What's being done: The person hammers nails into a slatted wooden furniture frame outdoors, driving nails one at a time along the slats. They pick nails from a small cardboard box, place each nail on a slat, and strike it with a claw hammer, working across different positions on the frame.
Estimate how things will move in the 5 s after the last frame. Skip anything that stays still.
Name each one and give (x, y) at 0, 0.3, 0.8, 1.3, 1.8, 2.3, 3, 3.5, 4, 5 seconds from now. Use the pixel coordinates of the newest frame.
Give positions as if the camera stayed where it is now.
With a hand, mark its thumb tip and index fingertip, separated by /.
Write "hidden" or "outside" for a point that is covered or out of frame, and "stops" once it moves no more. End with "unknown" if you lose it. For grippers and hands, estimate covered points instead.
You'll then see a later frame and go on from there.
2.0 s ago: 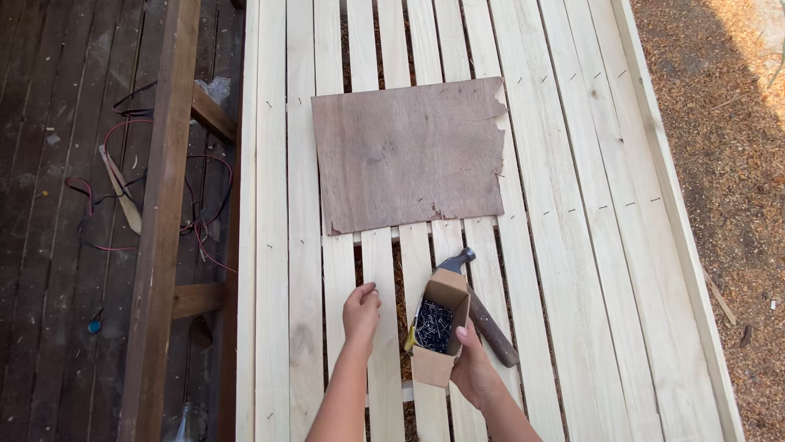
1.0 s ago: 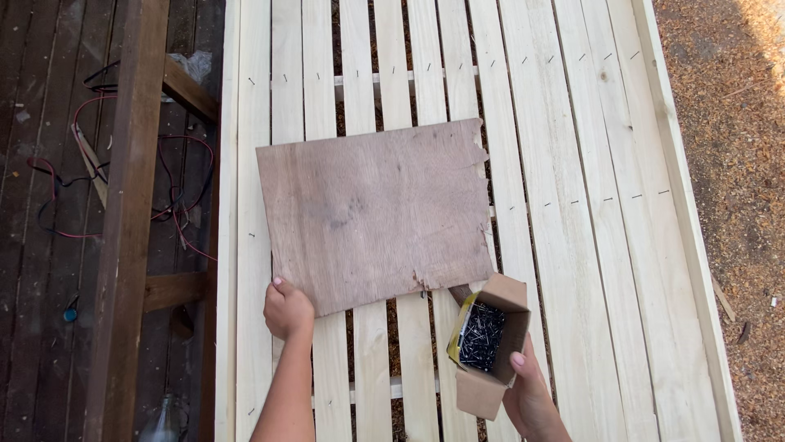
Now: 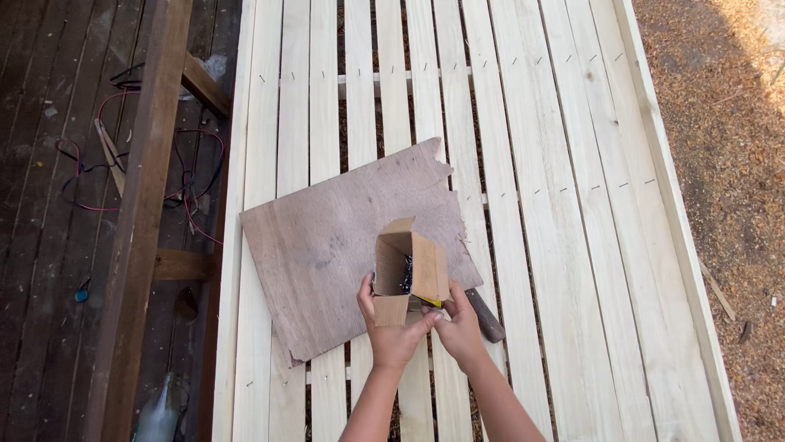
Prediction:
brown plywood sheet: (356, 246) (356, 246) (356, 246) (356, 246) (359, 244) (369, 243) (437, 231) (414, 231) (423, 227) (439, 251)
cardboard box of nails: (408, 270) (393, 284) (386, 293) (447, 298) (469, 281) (522, 279) (574, 307) (618, 315) (563, 306) (494, 267)
claw hammer: (482, 314) (472, 302) (536, 300) (529, 285) (529, 285) (529, 285) (529, 285) (539, 326) (543, 389) (543, 389)
left hand: (432, 308)/(371, 274) (413, 306)/(363, 287) (407, 315)/(362, 291) (460, 328)/(420, 283) (287, 305)/(245, 323) (275, 297)/(275, 298) (341, 249)/(314, 240) (530, 368)/(515, 319) (483, 332)/(474, 299) (423, 320)/(408, 288)
right hand: (424, 305)/(430, 262) (462, 301)/(487, 276) (520, 331)/(548, 338) (518, 311)/(513, 304) (509, 279)/(477, 271) (567, 289)/(537, 274) (615, 327)/(585, 299) (661, 345)/(618, 306) (610, 322)/(570, 304) (517, 259)/(534, 257)

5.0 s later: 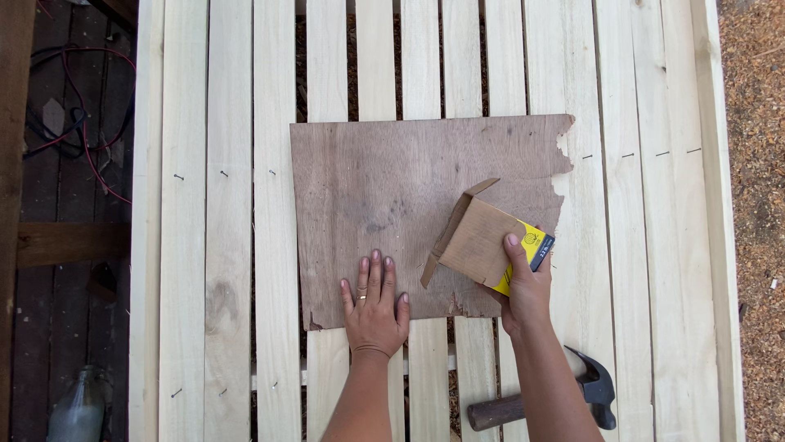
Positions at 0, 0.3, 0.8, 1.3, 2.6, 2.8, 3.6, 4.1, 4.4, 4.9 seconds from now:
cardboard box of nails: (488, 243) (486, 233) (483, 227) (510, 234) (394, 368) (288, 370) (178, 311) stops
claw hammer: (540, 404) (540, 404) (540, 404) (540, 404) (540, 404) (540, 404) (561, 365) (527, 388) (509, 389) (523, 383)
single steel nail: hidden hidden hidden hidden (501, 251) (501, 251) (501, 251) (501, 251) (488, 244) (431, 325)
left hand: (403, 295)/(388, 259) (400, 293)/(397, 260) (405, 291)/(409, 263) (400, 293)/(406, 265) (424, 372)/(371, 319) (371, 344)/(340, 321) (312, 325)/(282, 323) (451, 258)/(453, 252) (447, 243)/(456, 234) (412, 306)/(406, 294)
right hand: (515, 236)/(533, 231) (502, 221)/(539, 213) (503, 211)/(538, 204) (544, 230)/(528, 229) (468, 315)/(433, 301) (384, 320)/(364, 309) (554, 348)/(585, 372) (510, 359)/(541, 369) (488, 364)/(521, 385) (504, 357)/(543, 381)

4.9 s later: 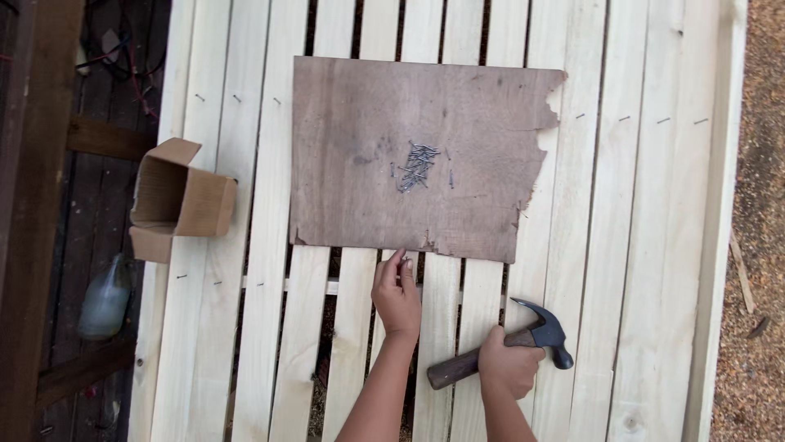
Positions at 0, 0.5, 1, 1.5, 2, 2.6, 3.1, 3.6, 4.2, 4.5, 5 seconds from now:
claw hammer: (505, 350) (528, 340) (536, 340) (418, 353) (328, 342) (324, 351) (325, 346) (324, 345) (326, 336) (313, 333) (319, 335)
single steel nail: (404, 259) (306, 284) stops
left hand: (407, 261)/(403, 250) (337, 269)/(334, 271) (350, 259)/(349, 264) (362, 256)/(358, 259) (366, 256)/(362, 257) (366, 257)/(365, 259) (369, 257)/(366, 258) (368, 253)/(366, 256) (372, 252)/(369, 254) (371, 252)/(369, 254) (380, 296)/(375, 278)
right hand: (494, 328)/(531, 357) (547, 313)/(585, 339) (563, 304)/(577, 313) (480, 311)/(478, 292) (417, 281)/(418, 279) (413, 294)/(419, 300) (404, 294)/(417, 294) (403, 288)/(418, 291) (410, 287)/(423, 279) (396, 285)/(409, 272) (416, 304)/(426, 293)

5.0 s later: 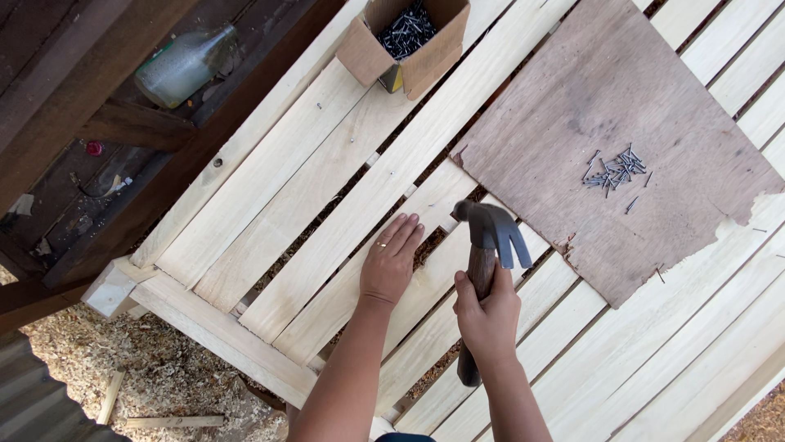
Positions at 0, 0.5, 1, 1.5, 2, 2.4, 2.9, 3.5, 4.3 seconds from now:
claw hammer: (481, 273) (469, 262) (460, 260) (459, 251) (451, 255) (518, 302) (493, 312) (488, 311) (508, 311)
single steel nail: hidden hidden (559, 210) (559, 210) (559, 210) (559, 210) (542, 207) (493, 224) (443, 235)
left hand: (411, 245)/(419, 227) (410, 247)/(419, 233) (409, 247)/(419, 231) (407, 243)/(418, 229) (399, 241)/(411, 226) (396, 238)/(402, 224) (494, 217)/(508, 216) (450, 229)/(457, 219) (423, 230)/(419, 228)
right hand: (461, 278)/(472, 273) (449, 264)/(462, 253) (438, 261)/(451, 256) (443, 256)/(455, 260) (431, 257)/(448, 250) (507, 293)/(504, 304) (484, 303)/(492, 301) (477, 305)/(484, 307) (498, 302)/(512, 303)

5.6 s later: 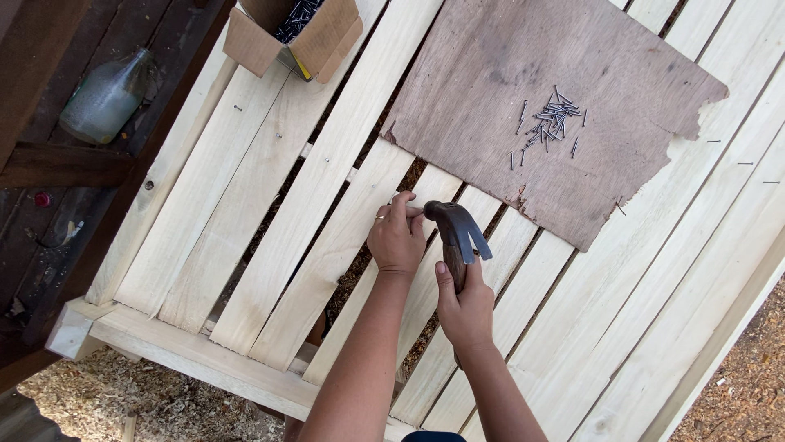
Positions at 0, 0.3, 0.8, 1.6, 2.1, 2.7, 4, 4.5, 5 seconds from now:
claw hammer: (455, 258) (464, 261) (467, 269) (467, 271) (475, 272) (473, 270) (459, 270) (501, 287) (475, 285)
single steel nail: (512, 161) (512, 161) (512, 161) (512, 161) (512, 161) (512, 161) (512, 161) (512, 161) (489, 167)
left hand: (419, 217)/(412, 198) (415, 222)/(410, 207) (408, 256)/(418, 231) (413, 261)/(424, 233) (418, 261)/(429, 233) (417, 261)/(430, 232) (404, 261)/(418, 233) (442, 235)/(455, 218) (448, 185)/(454, 183)
right hand: (441, 265)/(456, 257) (448, 262)/(460, 256) (451, 274)/(456, 281) (451, 276)/(458, 269) (454, 277)/(457, 267) (456, 279)/(458, 271) (449, 278)/(452, 278) (486, 281)/(489, 285) (459, 284)/(469, 285)

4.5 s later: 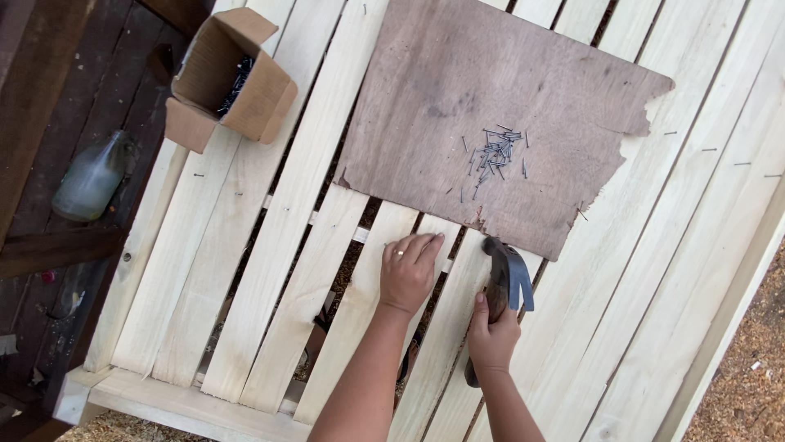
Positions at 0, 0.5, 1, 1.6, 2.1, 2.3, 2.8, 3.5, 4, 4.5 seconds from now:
claw hammer: (498, 297) (472, 297) (471, 295) (477, 291) (480, 291) (482, 291) (485, 293) (460, 308) (470, 313) (456, 316)
single steel nail: (461, 194) (453, 187) (394, 248) (413, 256) (417, 258) (418, 257) (423, 257) stops
left hand: (430, 253)/(440, 235) (429, 203)/(436, 200) (375, 250)/(378, 246) (405, 255)/(403, 252) (408, 255)/(408, 256) (410, 256)/(409, 256) (418, 256)/(417, 256) (427, 253)/(425, 252) (416, 289)/(425, 277) (417, 293)/(425, 280)
right hand: (481, 292)/(487, 296) (455, 299)/(467, 298) (455, 297)/(469, 294) (461, 292)/(474, 295) (465, 291)/(478, 290) (466, 292)/(481, 288) (467, 293)/(479, 299) (444, 315)/(455, 311) (454, 320)/(468, 307) (439, 326)/(443, 323)

